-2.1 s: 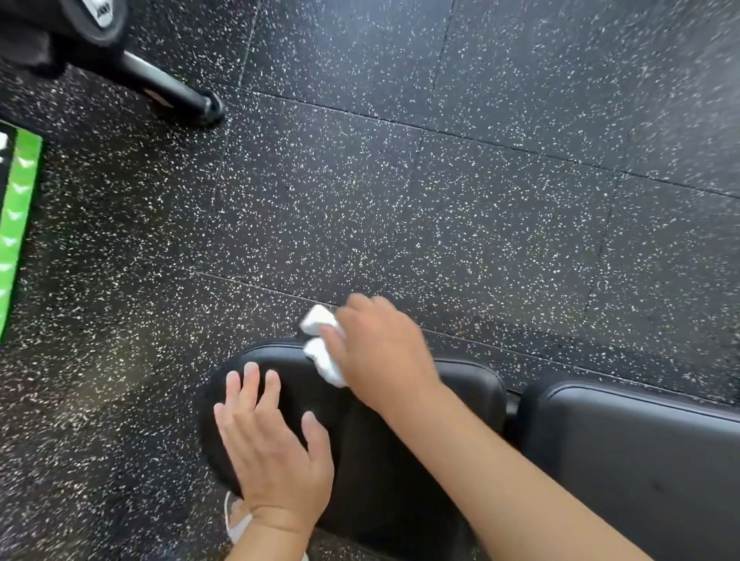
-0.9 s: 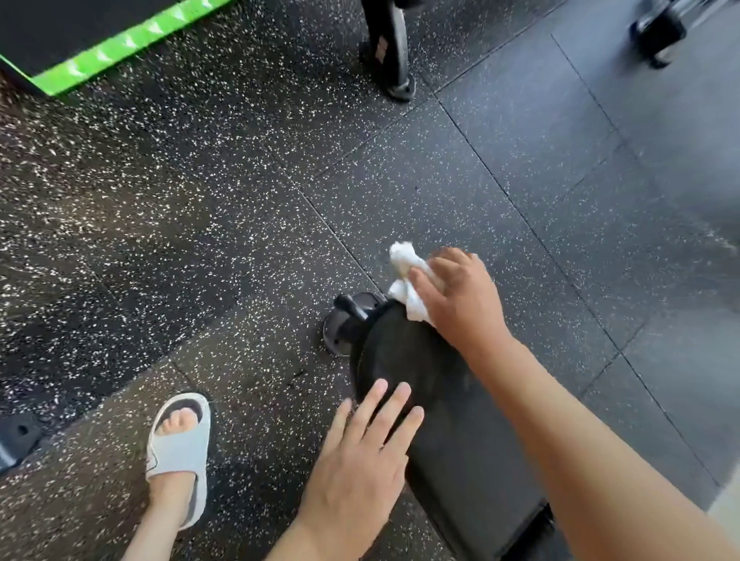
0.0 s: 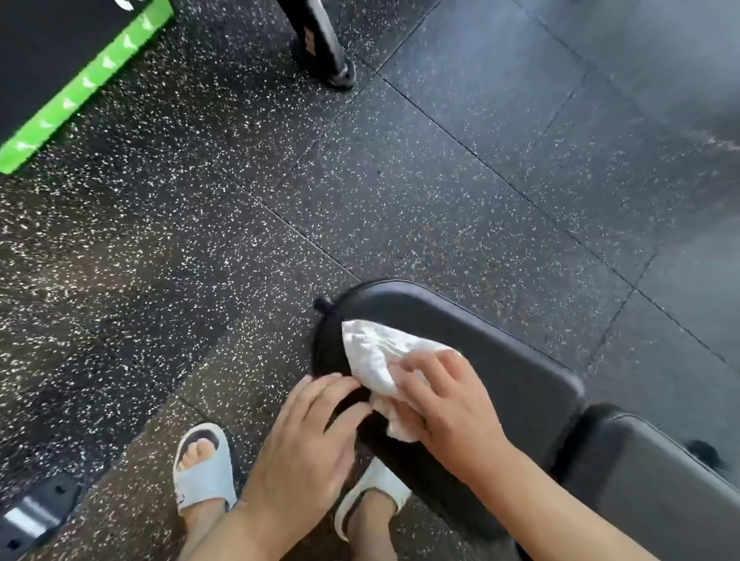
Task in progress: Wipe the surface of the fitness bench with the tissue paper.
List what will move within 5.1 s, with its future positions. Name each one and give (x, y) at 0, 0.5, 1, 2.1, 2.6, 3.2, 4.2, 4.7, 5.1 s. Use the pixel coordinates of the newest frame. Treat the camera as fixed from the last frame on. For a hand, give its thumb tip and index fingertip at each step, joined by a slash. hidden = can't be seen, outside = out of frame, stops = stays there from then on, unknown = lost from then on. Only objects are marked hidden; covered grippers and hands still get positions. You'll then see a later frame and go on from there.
white crumpled tissue paper: (384, 368) (474, 358) (545, 342) (470, 464) (457, 469) (492, 541) (369, 431) (431, 469) (382, 406)
left hand: (349, 432)/(366, 404) (449, 334)/(457, 311) (474, 347)/(494, 320) (477, 403)/(527, 403) (473, 432)/(523, 441) (474, 427)/(524, 449) (474, 431)/(522, 443) (476, 438)/(523, 452) (484, 426)/(523, 448)
right hand: (394, 385)/(394, 369) (476, 376)/(480, 365) (547, 360)/(555, 356) (454, 481)/(484, 480) (430, 473)/(451, 482) (476, 545)/(476, 554) (351, 421)/(373, 451) (409, 466)/(418, 470) (365, 412)/(383, 412)

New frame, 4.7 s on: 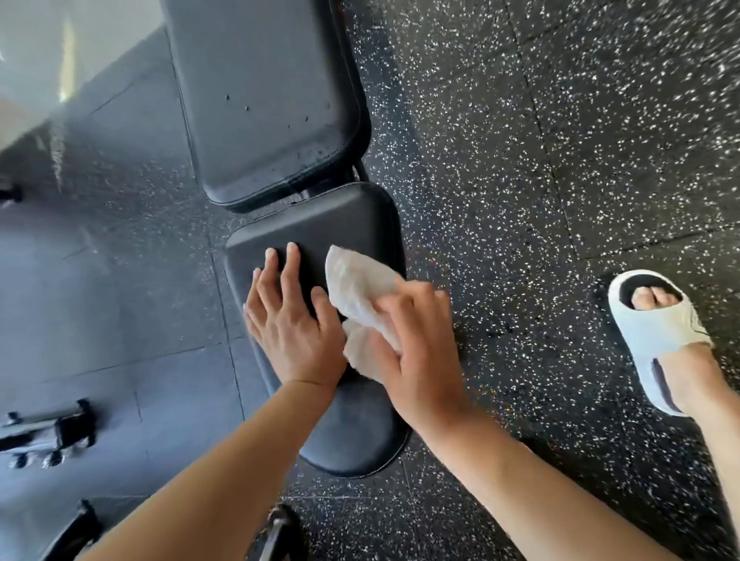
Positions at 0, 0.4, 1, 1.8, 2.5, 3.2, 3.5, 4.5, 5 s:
white crumpled tissue paper: (363, 305) (358, 396) (337, 359) (307, 269) (231, 273) (261, 187) (239, 160) (291, 141) (189, 180)
left hand: (314, 292)/(290, 248) (302, 295)/(287, 252) (277, 311)/(248, 286) (281, 308)/(248, 286) (288, 311)/(253, 291) (268, 249)/(243, 240) (267, 222)/(245, 230) stops
right hand: (379, 323)/(376, 310) (372, 408)/(364, 385) (355, 361)/(348, 351) (334, 254)/(310, 252) (236, 258)/(229, 259) (273, 169)/(257, 173) (246, 144)/(236, 144) (301, 122)/(279, 126) (189, 165)/(192, 159)

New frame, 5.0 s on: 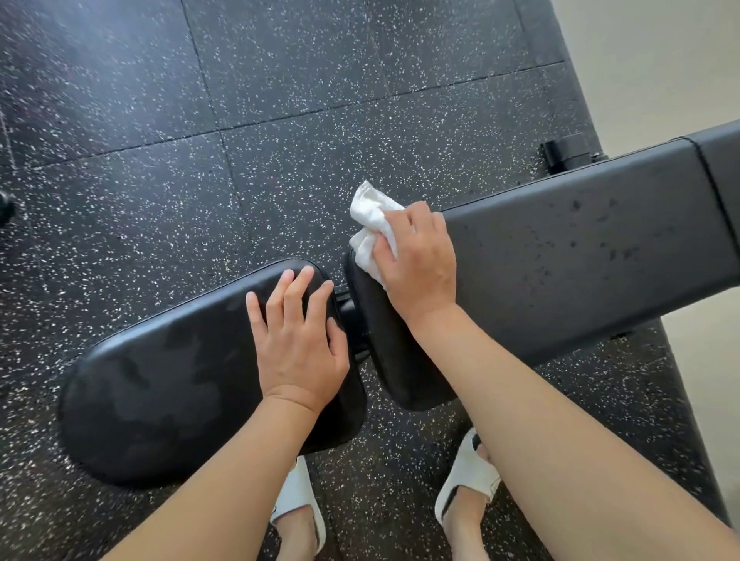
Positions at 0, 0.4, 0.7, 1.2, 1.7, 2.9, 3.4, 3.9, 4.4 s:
white crumpled tissue paper: (373, 227) (357, 302) (452, 221) (413, 235) (326, 253) (403, 315) (453, 253) (498, 309) (436, 220)
left hand: (327, 319)/(322, 283) (325, 322)/(318, 286) (327, 320)/(321, 284) (328, 320)/(319, 284) (329, 322)/(315, 290) (329, 320)/(320, 285) (339, 321)/(328, 281) (425, 273)/(408, 238) (417, 270)/(402, 237)
right hand: (388, 233)/(395, 228) (375, 322)/(368, 299) (461, 231)/(468, 224) (425, 238)/(427, 230) (339, 265)/(342, 253) (415, 336)/(417, 318) (472, 267)/(470, 254) (518, 320)/(511, 300) (453, 227)/(451, 220)

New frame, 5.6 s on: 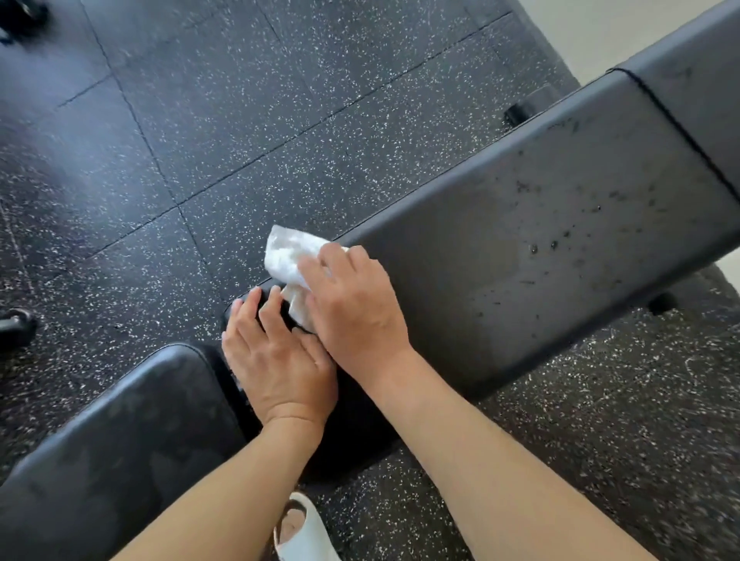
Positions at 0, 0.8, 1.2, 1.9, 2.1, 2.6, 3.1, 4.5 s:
white crumpled tissue paper: (294, 266) (399, 184) (411, 317) (366, 301) (227, 360) (279, 322) (507, 281) (629, 188)
left hand: (293, 330)/(267, 297) (291, 332)/(265, 297) (292, 331)/(269, 296) (253, 358)/(264, 310) (210, 389)/(218, 342) (229, 392)/(231, 348) (389, 329)/(404, 285) (462, 276)/(470, 231)
right hand: (314, 285)/(313, 268) (415, 187)/(426, 184) (429, 334)/(429, 309) (369, 326)/(386, 308) (234, 397)/(248, 373) (288, 340)/(307, 327) (534, 302)/(530, 286) (641, 206)/(650, 199)

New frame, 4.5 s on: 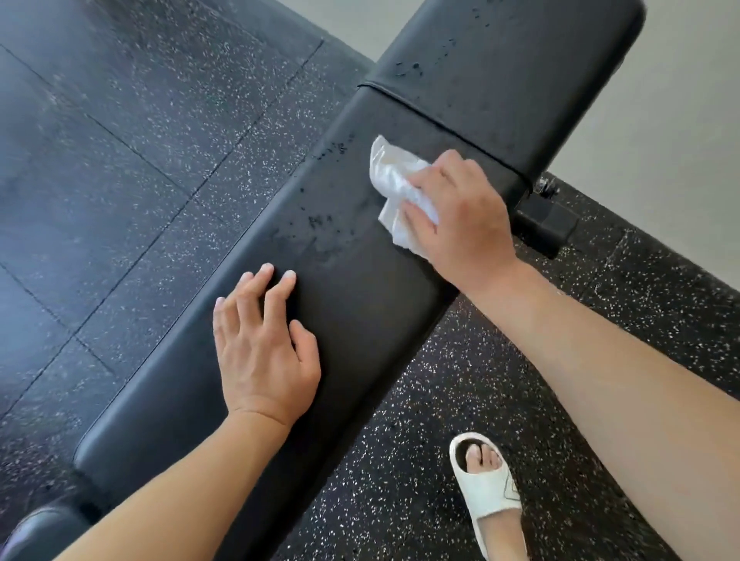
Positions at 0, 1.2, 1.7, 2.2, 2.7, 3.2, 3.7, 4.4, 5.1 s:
white crumpled tissue paper: (399, 189) (288, 235) (266, 163) (375, 129) (434, 174) (339, 107) (365, 205) (367, 239) (285, 192)
left hand: (291, 326)/(285, 279) (294, 324)/(285, 280) (293, 325)/(286, 278) (294, 325)/(286, 278) (293, 326)/(285, 279) (294, 325)/(286, 278) (293, 325)/(287, 279) (232, 386)/(245, 334) (195, 441)/(192, 421)
right hand: (413, 201)/(423, 190) (308, 232)/(319, 230) (270, 153)/(281, 145) (390, 135)/(402, 127) (447, 172)/(445, 160) (347, 107)/(356, 100) (382, 214)/(388, 201) (369, 247)/(399, 250) (276, 197)/(309, 183)

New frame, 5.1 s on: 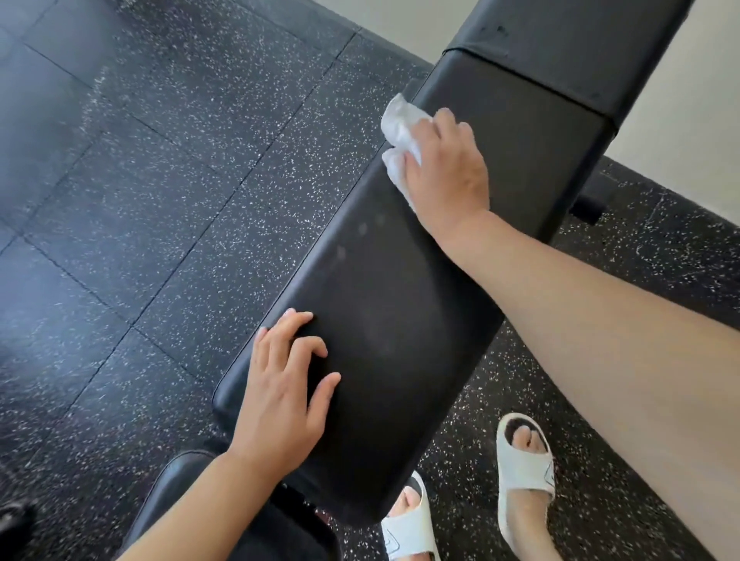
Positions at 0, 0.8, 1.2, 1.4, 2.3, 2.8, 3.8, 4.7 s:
white crumpled tissue paper: (402, 142) (520, 130) (547, 242) (580, 191) (563, 215) (538, 248) (498, 344) (474, 367)
left hand: (333, 374)/(324, 359) (466, 227)/(466, 192) (529, 176)/(543, 143) (530, 175)/(546, 142) (527, 177)/(543, 147) stops
right hand: (400, 145)/(421, 135) (532, 137)/(536, 133) (546, 241)/(559, 236) (583, 194)/(594, 188) (572, 208)/(575, 214) (536, 244)/(570, 228) (496, 340)/(521, 314) (477, 356)/(496, 333)

